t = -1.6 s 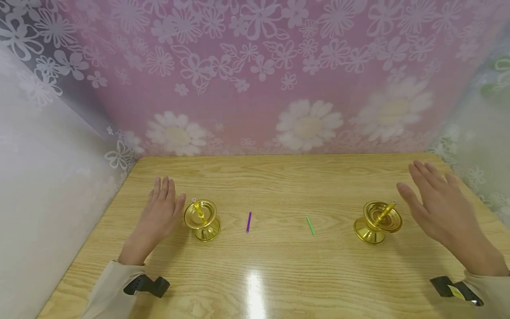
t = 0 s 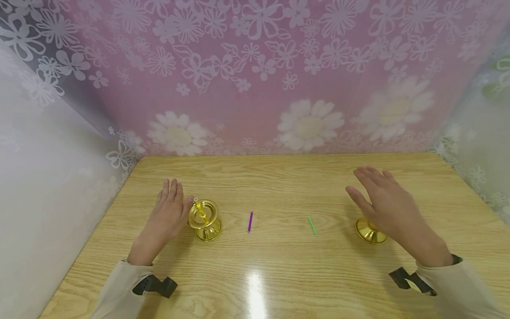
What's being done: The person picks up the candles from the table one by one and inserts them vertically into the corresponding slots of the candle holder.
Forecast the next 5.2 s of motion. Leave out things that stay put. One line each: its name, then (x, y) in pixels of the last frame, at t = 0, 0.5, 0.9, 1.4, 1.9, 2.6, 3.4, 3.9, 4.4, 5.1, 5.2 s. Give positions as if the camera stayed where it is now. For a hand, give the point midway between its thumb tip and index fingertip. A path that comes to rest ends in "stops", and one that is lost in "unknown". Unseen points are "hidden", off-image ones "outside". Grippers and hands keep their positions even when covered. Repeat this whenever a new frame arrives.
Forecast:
purple candle: (250, 222) (250, 222) (250, 222) (250, 222) (250, 222) (250, 222) (249, 223) (249, 216) (249, 208) (244, 205) (244, 205)
right hand: (355, 181) (335, 186) (320, 194) (294, 211) (275, 220) (263, 220) (261, 221) (263, 222) (260, 213) (252, 209) (252, 209)

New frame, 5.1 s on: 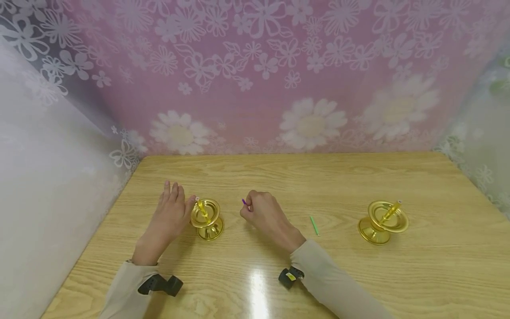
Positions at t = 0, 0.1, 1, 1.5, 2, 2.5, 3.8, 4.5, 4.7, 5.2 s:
purple candle: (246, 205) (246, 204) (242, 201) (239, 200) (234, 198) (228, 196) (209, 191) (198, 191) stops
right hand: (254, 208) (254, 208) (249, 205) (246, 204) (241, 203) (235, 199) (217, 194) (204, 189) stops

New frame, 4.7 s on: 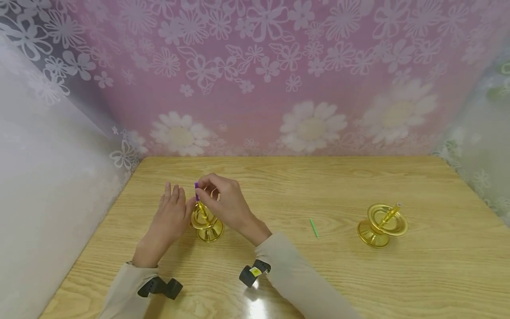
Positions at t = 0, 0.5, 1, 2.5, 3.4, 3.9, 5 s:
right hand: (203, 190) (203, 190) (200, 192) (201, 192) (202, 193) (207, 194) (240, 190)

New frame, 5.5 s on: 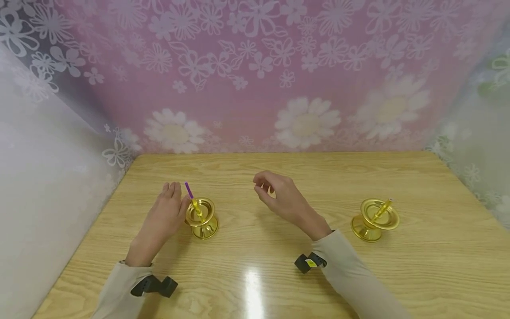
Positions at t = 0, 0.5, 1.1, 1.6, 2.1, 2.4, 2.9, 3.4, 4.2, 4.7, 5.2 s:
left hand: (189, 190) (187, 198) (204, 220) (235, 209) (253, 207) (260, 208) (270, 210) (286, 220) (311, 223) (311, 221) (314, 225)
right hand: (259, 187) (282, 180) (327, 173) (348, 171) (357, 172) (363, 174) (372, 173) (385, 174) (393, 180) (394, 186) (392, 190)

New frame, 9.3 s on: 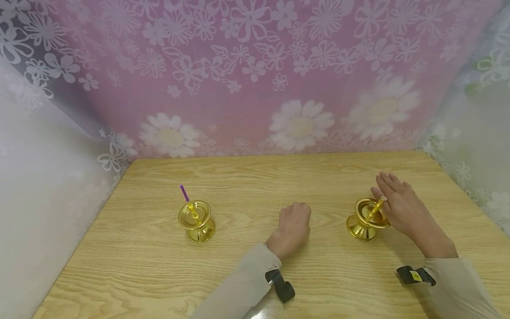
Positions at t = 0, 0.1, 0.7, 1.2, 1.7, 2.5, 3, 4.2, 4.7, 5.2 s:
green candle: hidden hidden (312, 206) (325, 199) (341, 196) (363, 190) (381, 189) (388, 190) stops
left hand: (308, 221) (307, 221) (312, 212) (327, 205) (346, 199) (368, 193) (385, 187) (393, 187) (396, 187) (393, 189)

